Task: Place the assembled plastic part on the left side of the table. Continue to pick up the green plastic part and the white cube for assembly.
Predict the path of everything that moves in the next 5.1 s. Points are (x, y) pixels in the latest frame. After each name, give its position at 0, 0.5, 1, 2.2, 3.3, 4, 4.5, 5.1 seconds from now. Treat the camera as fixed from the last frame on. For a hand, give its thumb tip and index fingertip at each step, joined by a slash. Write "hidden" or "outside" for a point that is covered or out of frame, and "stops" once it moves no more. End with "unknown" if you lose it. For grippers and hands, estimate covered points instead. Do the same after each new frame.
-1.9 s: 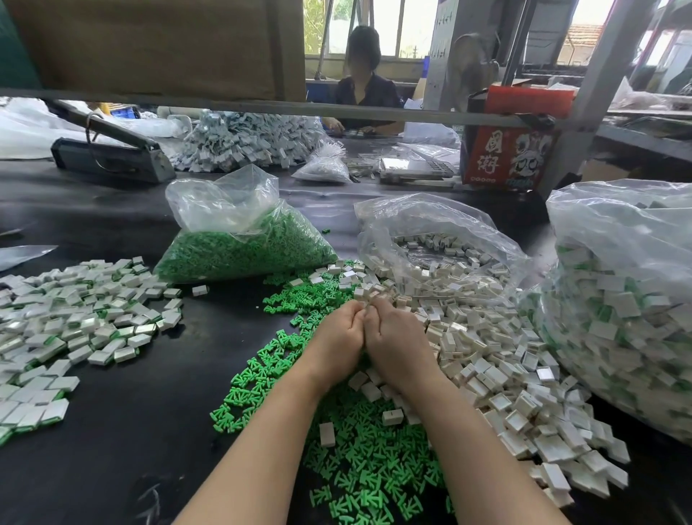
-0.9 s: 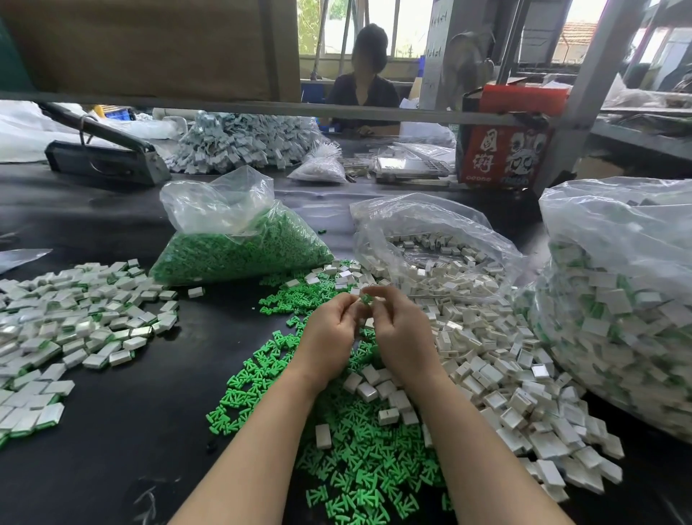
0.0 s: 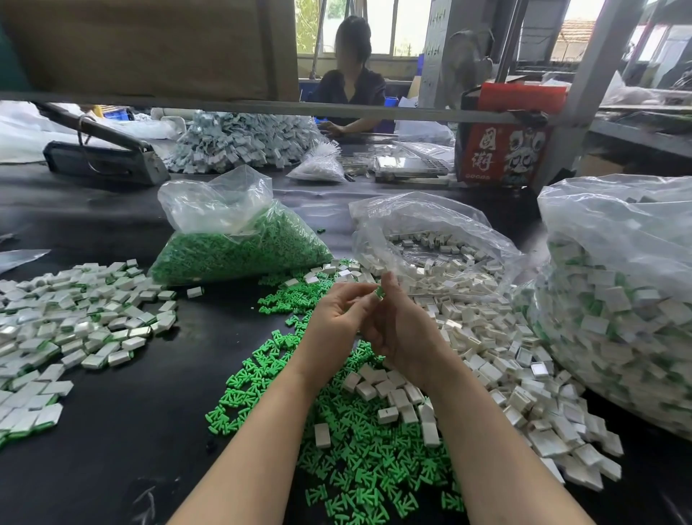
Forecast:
assembled white and green plastic part: (377, 292) (364, 287) hidden hidden hidden (317, 279) (250, 302) (180, 327)
left hand: (377, 295)/(388, 297) (365, 301)/(374, 306) (372, 300)/(382, 304) (369, 298)/(377, 305) (377, 301)/(383, 307) (326, 286)/(317, 281) (181, 328)/(181, 315) (333, 309)/(335, 300)
right hand: (385, 270)/(347, 310) (367, 278)/(342, 319) (367, 285)/(348, 325) (367, 283)/(346, 316) (365, 284)/(371, 329) (385, 276)/(378, 310) (379, 302)/(382, 312) (392, 312)/(390, 299)

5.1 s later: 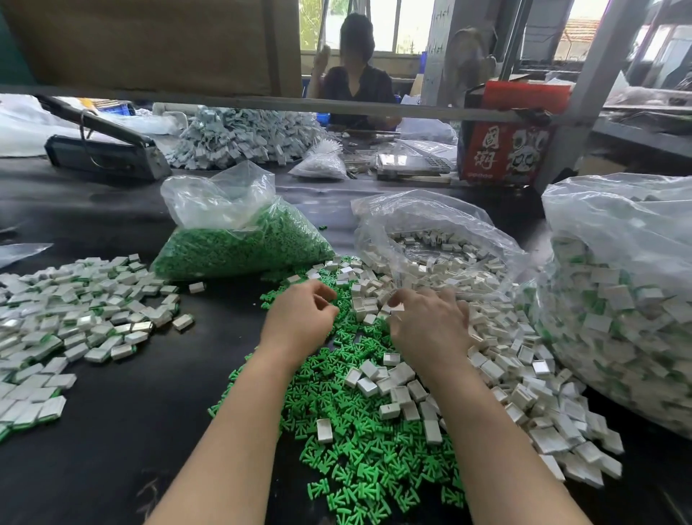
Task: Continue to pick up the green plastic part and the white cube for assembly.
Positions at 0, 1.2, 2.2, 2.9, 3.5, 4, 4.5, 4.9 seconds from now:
white plastic cube: hidden hidden (355, 301) (351, 278) (352, 279) (363, 280) (363, 284) (366, 288)
green plastic clip: hidden hidden hidden (370, 288) (381, 277) (372, 277) (370, 282) (370, 284)
left hand: (335, 305)/(337, 296) (357, 314)/(356, 313) (367, 305)/(349, 297) (335, 285)/(347, 270) (348, 288)/(349, 272) (360, 289)/(357, 279) (364, 292)/(361, 282) (364, 293)/(362, 284)
right hand: (394, 309)/(391, 296) (354, 331)/(361, 321) (347, 335)/(348, 328) (363, 297)/(363, 286) (383, 276)/(381, 274) (379, 279)/(377, 276) (374, 283)/(377, 284) (373, 288)/(372, 294)

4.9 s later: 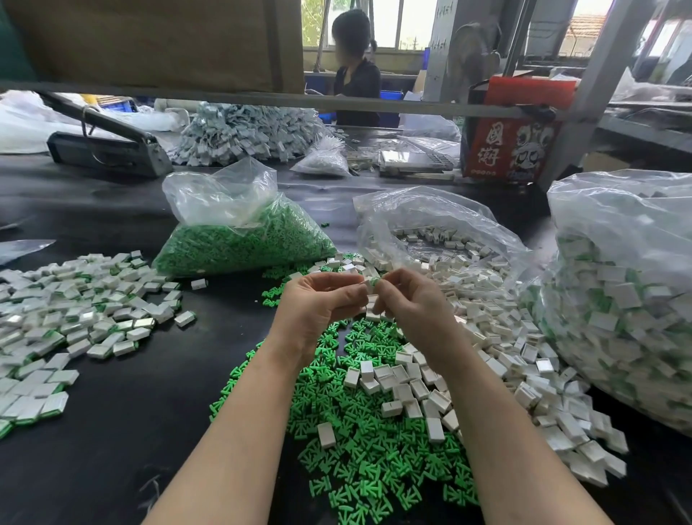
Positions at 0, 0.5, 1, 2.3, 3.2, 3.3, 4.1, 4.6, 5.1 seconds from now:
white plastic cube: (369, 286) (367, 293) (368, 296) hidden (360, 292) (360, 293) (363, 299) (362, 301) hidden
green plastic clip: (373, 281) (374, 287) hidden hidden (373, 288) (370, 290) (368, 295) hidden hidden
left hand: (367, 291)/(365, 281) (366, 296)/(372, 316) (368, 298)/(372, 312) (374, 307)/(386, 321) (358, 300)/(361, 315) (357, 299)/(361, 315) (361, 303)/(359, 322) (363, 304)/(375, 324) (367, 308)/(387, 320)
right hand: (376, 285)/(375, 292) (377, 288)/(376, 307) (373, 288)/(379, 316) (371, 293)/(359, 326) (374, 294)/(369, 306) (370, 297)/(366, 308) (368, 304)/(370, 317) (365, 300)/(363, 323) (362, 295)/(351, 318)

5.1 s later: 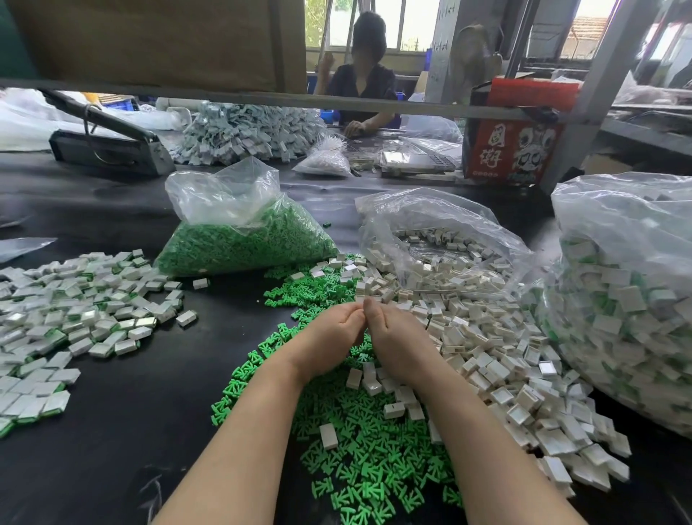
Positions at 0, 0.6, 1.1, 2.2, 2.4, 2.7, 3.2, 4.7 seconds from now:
left hand: (369, 309)/(389, 321) (373, 304)/(387, 311) (366, 302)/(380, 315) (361, 297)/(378, 302) (362, 301)/(384, 310) (367, 299)/(387, 308) (368, 300)/(387, 307) (370, 296)/(391, 298)
right hand: (365, 296)/(354, 319) (372, 295)/(360, 316) (380, 290)/(367, 308) (370, 297)/(358, 307) (378, 291)/(369, 312) stops

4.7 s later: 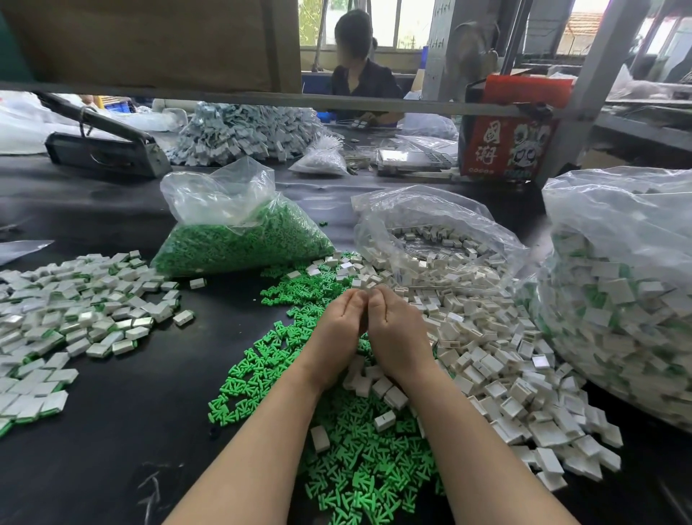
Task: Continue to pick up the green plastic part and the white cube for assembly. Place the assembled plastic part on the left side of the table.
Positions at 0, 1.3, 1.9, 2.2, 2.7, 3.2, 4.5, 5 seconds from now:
left hand: (365, 293)/(386, 295) (372, 285)/(380, 290) (374, 289)/(370, 297) (373, 291)/(370, 298) (370, 278)/(374, 273) (255, 292)/(252, 282) (332, 315)/(356, 303) (351, 296)/(349, 296)
right hand: (373, 291)/(363, 309) (363, 273)/(343, 303) (358, 279)/(353, 299) (360, 284)/(351, 302) (380, 272)/(349, 284) (393, 273)/(384, 292) (371, 316)/(370, 310) (372, 293)/(372, 287)

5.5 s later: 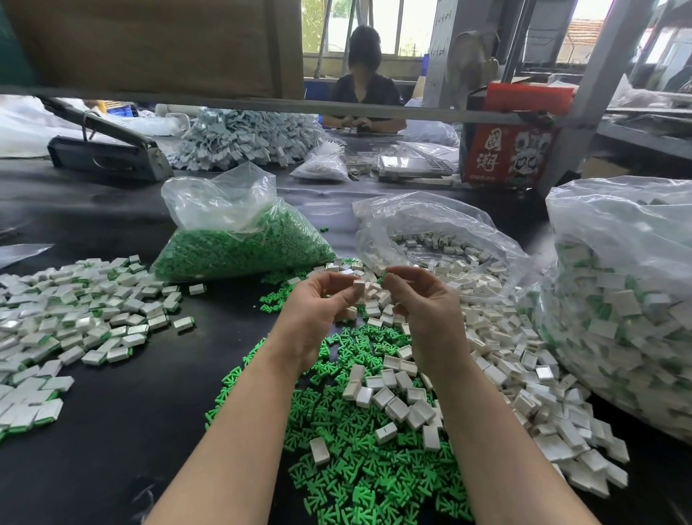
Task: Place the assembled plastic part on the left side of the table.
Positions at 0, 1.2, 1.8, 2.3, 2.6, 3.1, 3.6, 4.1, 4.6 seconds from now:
white plastic cube: (358, 286) (367, 281) (372, 302) (370, 301) (370, 303) (369, 307) (368, 311) (368, 307) hidden
left hand: (364, 287)/(360, 284) (372, 287)/(367, 279) (377, 302)/(368, 311) (369, 305)/(382, 324) (373, 308)/(385, 312) (373, 313)/(384, 312) (369, 317)/(378, 328) (366, 305)/(372, 329) (365, 304)/(383, 317)
right hand: (387, 279)/(386, 274) (383, 280)/(384, 279) (382, 286)/(378, 308) (374, 296)/(370, 318) (374, 301)/(367, 325) (372, 304)/(362, 321) (372, 306)/(369, 333) (374, 302)/(382, 327) (371, 300)/(364, 333)

